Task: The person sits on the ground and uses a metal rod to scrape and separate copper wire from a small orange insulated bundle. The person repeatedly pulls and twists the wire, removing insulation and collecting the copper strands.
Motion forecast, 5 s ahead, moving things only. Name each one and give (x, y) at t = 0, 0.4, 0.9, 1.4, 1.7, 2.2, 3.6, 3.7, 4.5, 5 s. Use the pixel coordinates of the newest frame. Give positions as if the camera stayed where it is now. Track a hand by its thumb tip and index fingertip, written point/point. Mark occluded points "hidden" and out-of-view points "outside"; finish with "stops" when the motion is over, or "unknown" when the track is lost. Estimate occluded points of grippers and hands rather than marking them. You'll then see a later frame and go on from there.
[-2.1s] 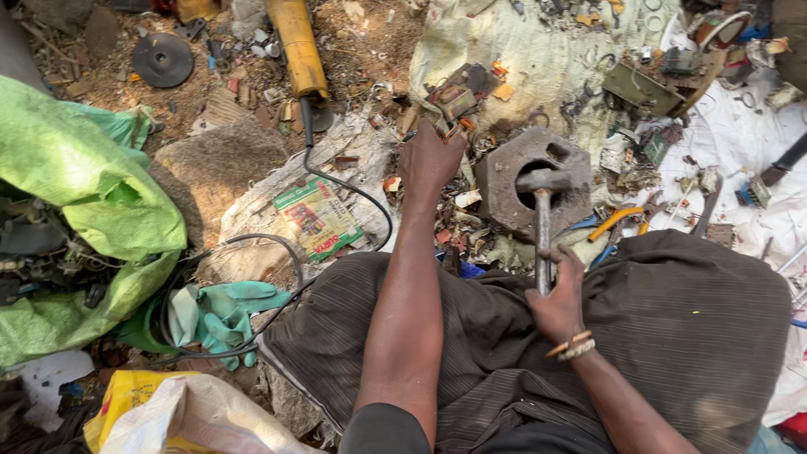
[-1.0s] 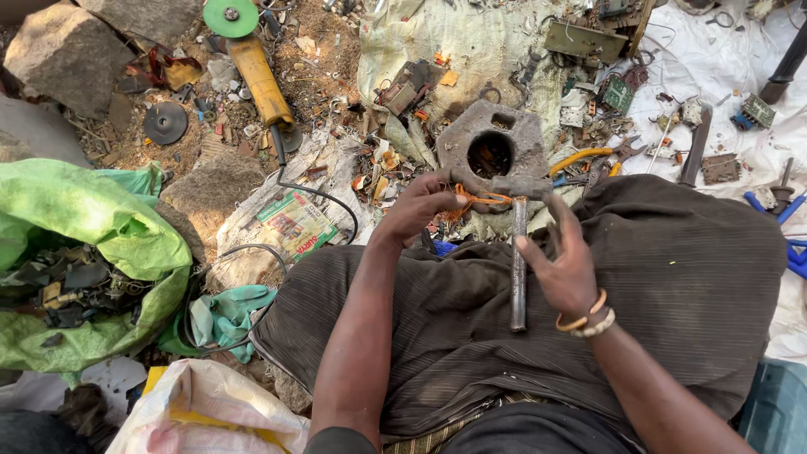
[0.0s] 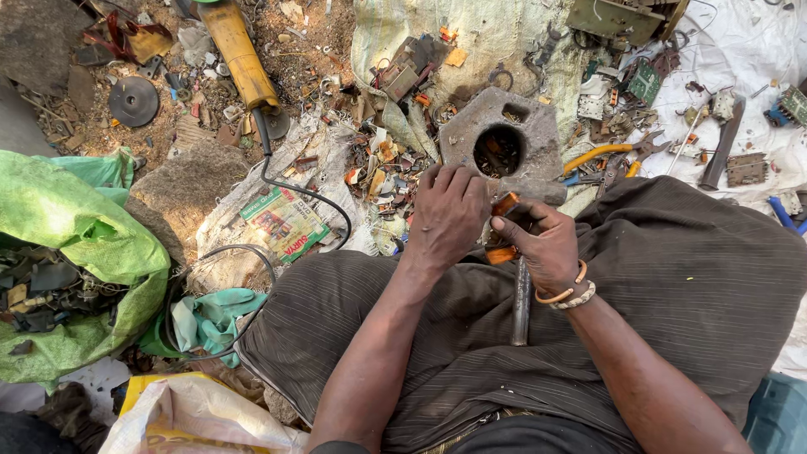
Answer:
copper wire bundle with orange tape: (502, 206) (490, 202) (501, 213) (489, 202) (507, 208) (509, 205) (484, 201) (485, 206) hidden hidden
left hand: (485, 195)/(479, 183) (460, 174)/(462, 147) (491, 213)/(484, 208) (457, 174)/(451, 162) (497, 213)/(495, 201) (495, 207)/(490, 196) (452, 165)/(449, 154) (461, 177)/(467, 168) (465, 171)/(468, 172) (468, 170)/(468, 174)
right hand: (498, 224)/(501, 205) (511, 220)/(512, 213) (507, 226)/(501, 212) (500, 218)/(498, 216) (504, 220)/(503, 207) (503, 219)/(505, 209) (497, 224)/(497, 213) (499, 223)/(501, 207) (577, 248)/(583, 235) (573, 254)/(593, 252)

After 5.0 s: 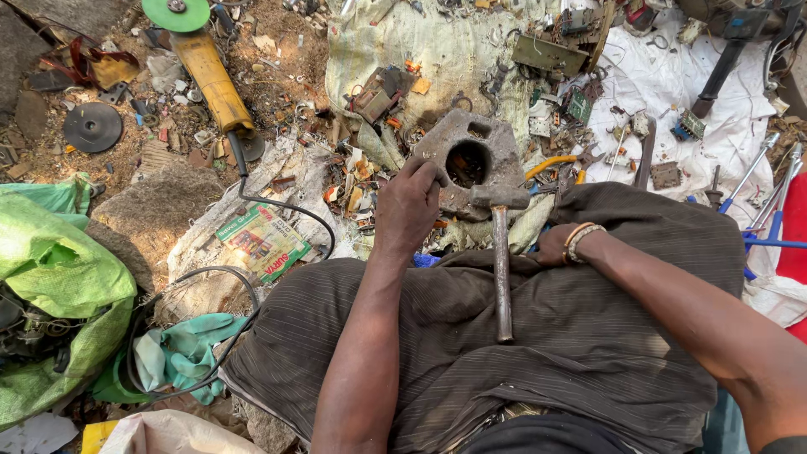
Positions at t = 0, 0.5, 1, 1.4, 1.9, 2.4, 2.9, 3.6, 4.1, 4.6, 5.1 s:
copper wire bundle with orange tape: hidden hidden hidden hidden hidden (454, 197) (469, 187) (462, 194) (475, 205) (463, 198) (474, 203)
copper coil piece with orange tape: hidden hidden hidden hidden hidden (456, 240) (470, 234) (486, 250) (473, 250) (490, 259) (478, 261)
left hand: (437, 179)/(438, 182) (436, 179)/(435, 181) (437, 175)/(439, 179) (434, 177)/(435, 180) (434, 174)/(437, 178) (447, 166)/(443, 161) (463, 187)/(462, 154) (431, 169)/(432, 166) (467, 204)/(463, 192) (437, 165)/(429, 133) (453, 185)/(455, 176)
right hand: (531, 259)/(548, 255) (532, 262)/(547, 262) (554, 253)/(562, 221) (569, 215)/(555, 201) (551, 222)/(544, 215) (451, 221)/(458, 187) (471, 205)/(477, 182) (473, 213)/(481, 202) (470, 220)/(476, 200) (484, 219)/(489, 208) (478, 217)/(481, 208)

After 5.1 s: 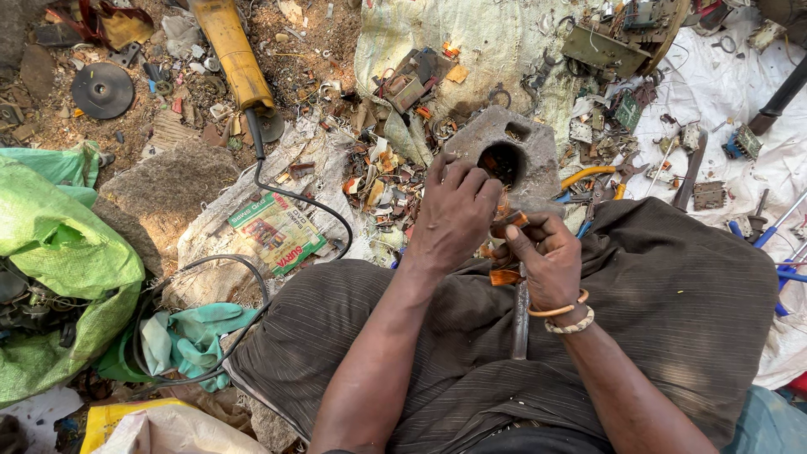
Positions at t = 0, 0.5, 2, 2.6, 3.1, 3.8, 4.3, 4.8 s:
metal hammer: (522, 293) (522, 293) (522, 293) (522, 293) (522, 293) (522, 293) (531, 259) (491, 237)
copper wire bundle with orange tape: (509, 216) (508, 202) (517, 213) (519, 218) (481, 212) (480, 211) (462, 195) (461, 201)
copper coil piece with orange tape: (504, 276) (508, 273) (514, 270) (504, 271) (474, 260) (460, 250) stops
left hand: (489, 195)/(494, 186) (494, 200)/(505, 168) (515, 230)/(500, 210) (512, 232)/(506, 212) (462, 191)/(459, 199) (471, 215)/(465, 212) (441, 189)/(439, 173) (439, 191)/(436, 177)
right hand: (512, 232)/(515, 221) (517, 224)/(520, 213) (513, 230)/(522, 203) (532, 229)/(539, 209) (503, 242)/(505, 233) (528, 247)/(532, 238) (522, 255)/(515, 247) (487, 245)/(509, 211)

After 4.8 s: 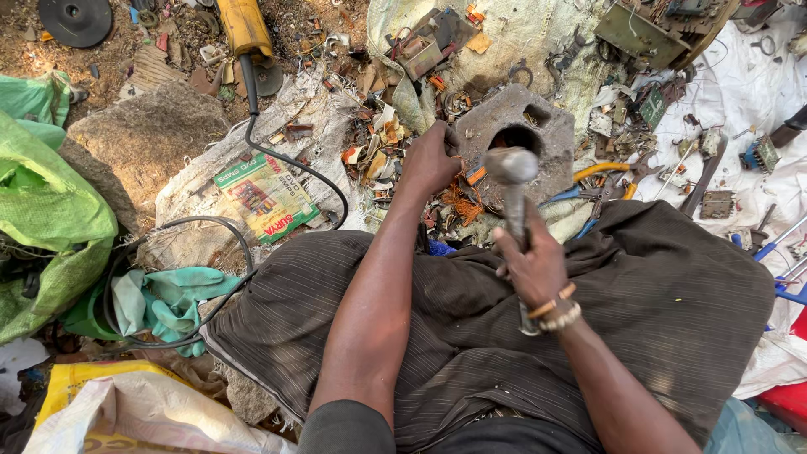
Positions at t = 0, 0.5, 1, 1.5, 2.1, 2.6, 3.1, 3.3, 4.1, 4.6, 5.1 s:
metal hammer: (516, 214) (520, 210) (544, 256) (583, 282) stops
copper wire bundle with orange tape: (475, 175) (476, 173) (467, 190) (516, 199) (510, 208) (507, 205) (511, 209) (505, 208) (515, 216) (530, 203) (512, 206)
left hand: (453, 162)/(452, 147) (450, 163)/(451, 148) (468, 186)/(465, 175) (513, 204)/(511, 192) (480, 200)/(486, 198) (504, 204)/(491, 197) (502, 197)/(492, 194) (490, 197)/(485, 195) (516, 207)/(502, 200) (524, 204)/(515, 195) (500, 198)/(497, 193)
right hand: (500, 224)/(527, 190) (506, 222)/(517, 198) (546, 246)/(528, 247) (525, 206)/(521, 192) (526, 196)/(515, 186) (520, 207)/(512, 185) (529, 206)/(530, 188) (532, 202)/(539, 183) (534, 200)/(535, 180) (531, 204)/(535, 185) (535, 212)/(532, 185)

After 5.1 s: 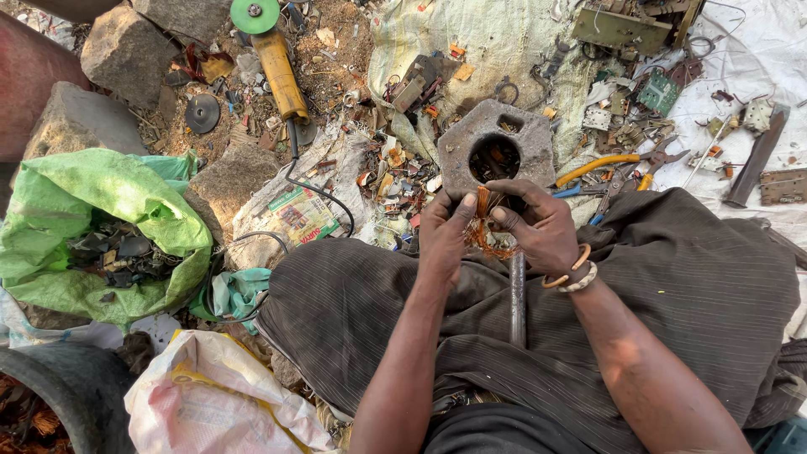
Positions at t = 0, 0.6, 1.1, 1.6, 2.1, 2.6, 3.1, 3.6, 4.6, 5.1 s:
copper coil piece with orange tape: (493, 246) (493, 246) (493, 246) (493, 246) (493, 246) (493, 246) (493, 246) (493, 246) (493, 246) (463, 228)
left hand: (475, 202)/(477, 199) (478, 197)/(484, 194) (466, 195)/(472, 191) (481, 199)/(482, 192) (481, 202)/(481, 200) (475, 201)/(475, 197) (481, 211)/(479, 206) (480, 209)/(475, 204) (415, 201)/(425, 200) (498, 214)/(477, 185)
right hand: (496, 211)/(493, 188) (495, 216)/(498, 200) (485, 218)/(494, 204) (490, 212)/(496, 200) (524, 200)/(514, 183) (497, 207)/(494, 199) (500, 204)/(498, 201) (500, 201)/(489, 197) (518, 194)/(512, 191) (516, 206)/(497, 206)

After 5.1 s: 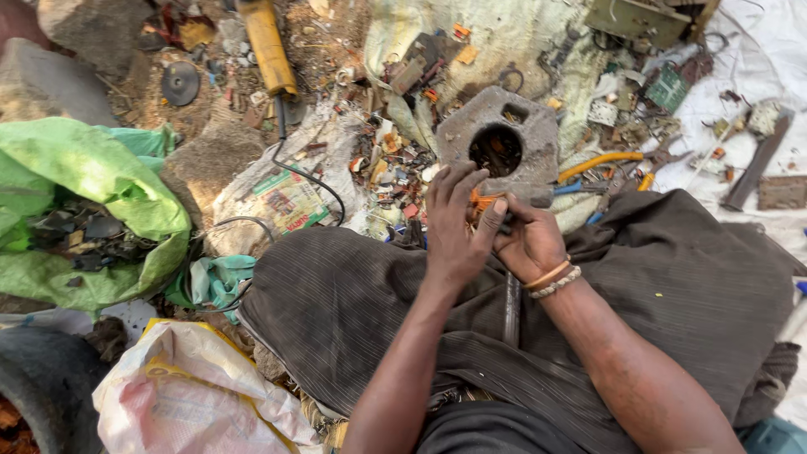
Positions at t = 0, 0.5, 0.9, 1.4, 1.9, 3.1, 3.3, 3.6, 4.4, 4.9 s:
copper coil piece with orange tape: (451, 217) (419, 204) (370, 198) (406, 386) (405, 446) (504, 192) (477, 199) (480, 206) stops
left hand: (504, 204)/(483, 173) (442, 191)/(435, 188) (412, 188)/(414, 180) (422, 375)/(408, 366) (402, 426)/(398, 418) (489, 189)/(483, 158) (503, 211)/(509, 174) (505, 224)/(512, 194) (510, 199)/(517, 189) (520, 198)/(532, 196)
right hand: (517, 196)/(497, 194) (591, 144)/(572, 138) (337, 267)/(327, 243) (628, 442)/(615, 413) (609, 451)/(602, 439) (555, 194)/(560, 178) (531, 204)/(535, 188) (520, 210)/(515, 187) (516, 199)/(514, 188) (518, 195)/(518, 184)

